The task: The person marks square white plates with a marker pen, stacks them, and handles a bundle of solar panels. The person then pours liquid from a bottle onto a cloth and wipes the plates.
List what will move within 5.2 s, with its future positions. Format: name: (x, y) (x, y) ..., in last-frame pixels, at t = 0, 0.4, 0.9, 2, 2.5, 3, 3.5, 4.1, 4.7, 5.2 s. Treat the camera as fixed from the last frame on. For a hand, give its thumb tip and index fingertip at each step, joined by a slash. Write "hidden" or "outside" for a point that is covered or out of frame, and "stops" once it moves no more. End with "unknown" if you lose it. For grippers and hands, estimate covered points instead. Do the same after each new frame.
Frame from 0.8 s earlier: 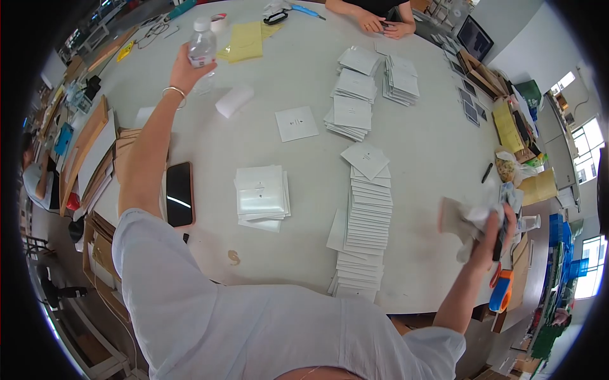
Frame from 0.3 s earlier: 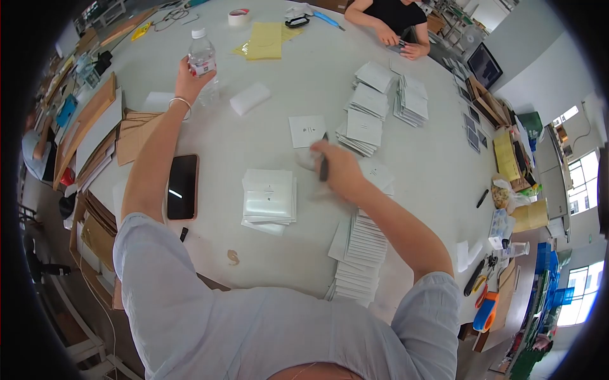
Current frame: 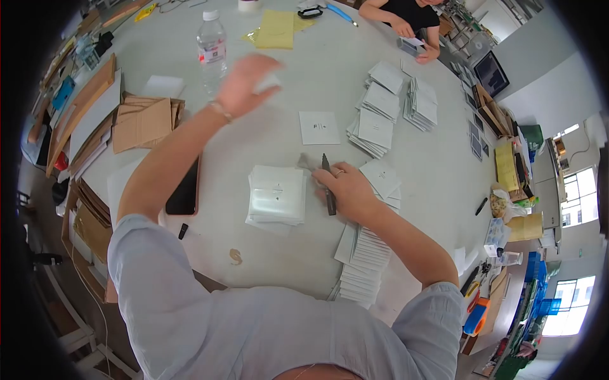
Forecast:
gray-white cloth: (312, 171) (334, 158) (311, 136) (355, 144) (327, 171) (312, 144) (321, 149) (317, 151) (316, 146) (342, 160)
black marker pen: (328, 184) (345, 147) (316, 130) (392, 142) (342, 174) (324, 137) (327, 141) (325, 139) (322, 138) (362, 146)
square white plate: (320, 127) (316, 128) (305, 125) (319, 134) (317, 137) (306, 134) (308, 136) (308, 137) (306, 137) (312, 140)
left hand: (274, 89)/(279, 64) (296, 130)/(306, 115) (298, 133)/(302, 118) (296, 141)/(296, 128) (294, 148)/(307, 122) (294, 149)/(306, 121) (293, 149)/(305, 120) (294, 148)/(306, 121) (294, 148)/(306, 121) (294, 155)/(293, 124)
right hand: (321, 193)/(321, 176) (332, 153)/(331, 138) (317, 131)/(312, 123) (368, 144)/(371, 129) (339, 183)/(334, 174) (321, 139)/(321, 137) (325, 143)/(324, 141) (326, 143)/(325, 141) (322, 142)/(322, 139) (343, 140)/(350, 135)

